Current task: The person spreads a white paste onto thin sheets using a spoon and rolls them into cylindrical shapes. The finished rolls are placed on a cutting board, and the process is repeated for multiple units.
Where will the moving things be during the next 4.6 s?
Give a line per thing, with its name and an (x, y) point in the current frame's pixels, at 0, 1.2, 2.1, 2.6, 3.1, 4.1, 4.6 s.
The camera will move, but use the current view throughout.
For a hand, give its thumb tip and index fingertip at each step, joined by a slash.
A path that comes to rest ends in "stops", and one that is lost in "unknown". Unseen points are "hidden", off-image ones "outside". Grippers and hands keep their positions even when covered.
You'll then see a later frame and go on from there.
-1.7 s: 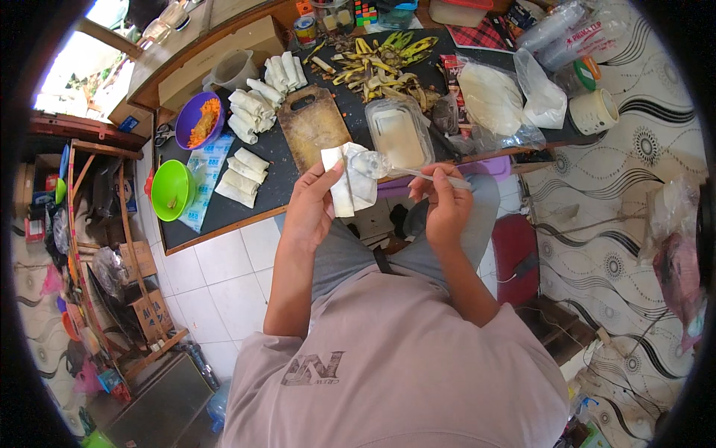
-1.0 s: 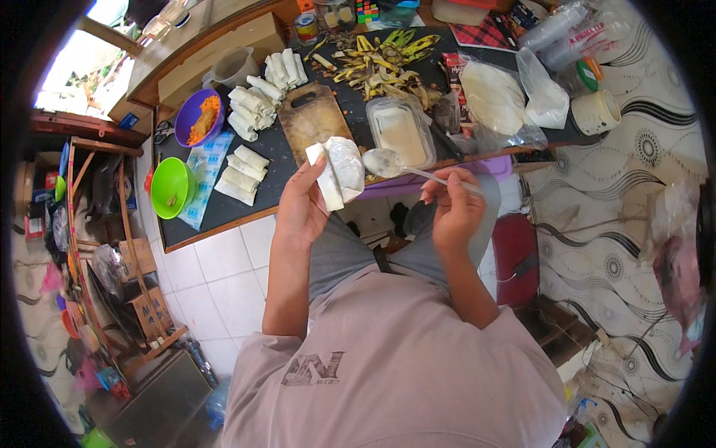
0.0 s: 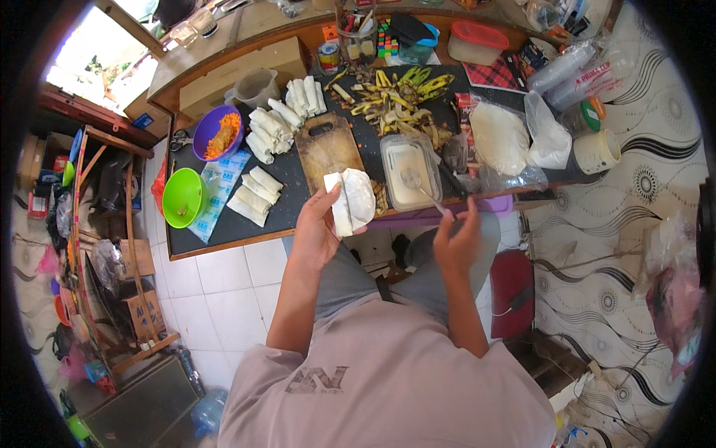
white spring roll: (347, 203) (357, 207) (360, 208) (382, 227) (385, 222) (320, 116) (304, 92)
left hand: (334, 187)/(348, 180) (325, 183)/(368, 179) (358, 199)/(371, 181) (379, 225)/(387, 207) (368, 219)/(379, 217) (256, 212)/(236, 221) (258, 205)/(245, 217)
right hand: (452, 213)/(466, 201) (383, 221)/(381, 193) (385, 234)/(389, 198) (396, 205)/(393, 190) (392, 208)/(392, 193) (313, 117)/(324, 116) (290, 109)/(299, 100)

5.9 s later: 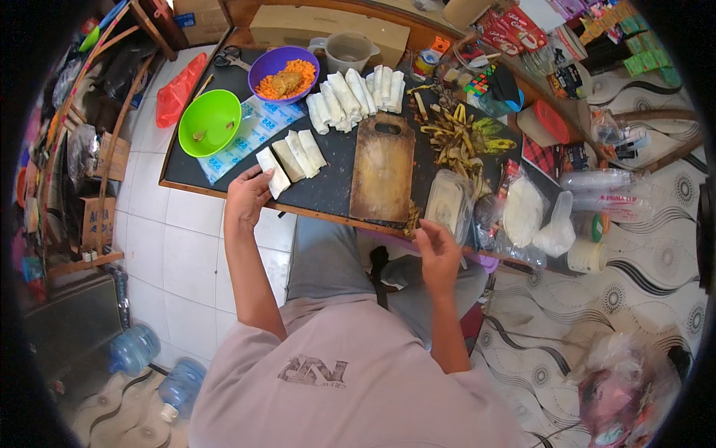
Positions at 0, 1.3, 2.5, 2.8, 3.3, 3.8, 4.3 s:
metal spoon: hidden (450, 231) (456, 243) (464, 238) (460, 243) (457, 246) (464, 250)
white spring roll: (273, 172) (380, 224) (425, 207) (425, 212) (421, 211) (417, 210) (409, 209)
left hand: (270, 169)/(268, 164) (372, 201)/(394, 202) (422, 192)/(435, 192) (418, 196)/(431, 194) (413, 194)/(426, 195) (412, 197)/(426, 197) (407, 195)/(418, 191)
right hand: (420, 232)/(421, 223) (454, 246)/(464, 242) (484, 264)/(469, 258) (487, 262)/(474, 255) (482, 271)/(469, 265) (479, 275)/(466, 270) (487, 278)/(474, 272)

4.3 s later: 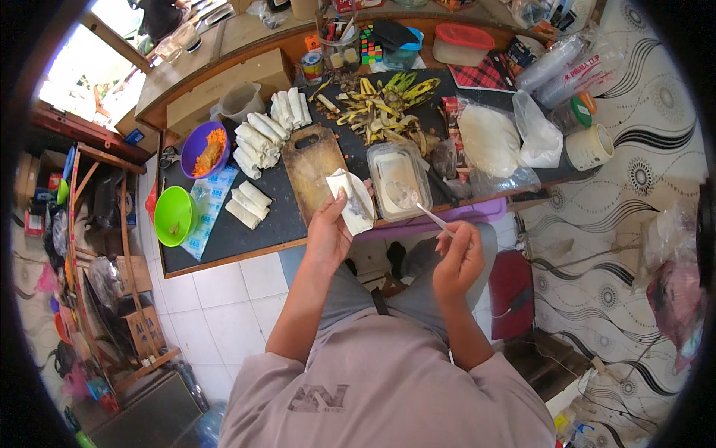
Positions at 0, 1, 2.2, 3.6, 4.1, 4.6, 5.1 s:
white spring roll: (351, 202) (347, 205) (365, 135) (283, 116) (280, 122) (284, 112) hidden
left hand: (341, 190)/(356, 180) (337, 194)/(351, 190) (343, 127)/(380, 133) (301, 128)/(301, 132) (295, 133)/(276, 132) (315, 126)/(290, 121) (460, 194)/(443, 215)
right hand: (461, 229)/(446, 230) (439, 210)/(441, 206) (403, 167)/(399, 147) (385, 238)/(400, 204) (412, 287)/(428, 263) (432, 296)/(444, 276) (458, 323)/(463, 318)

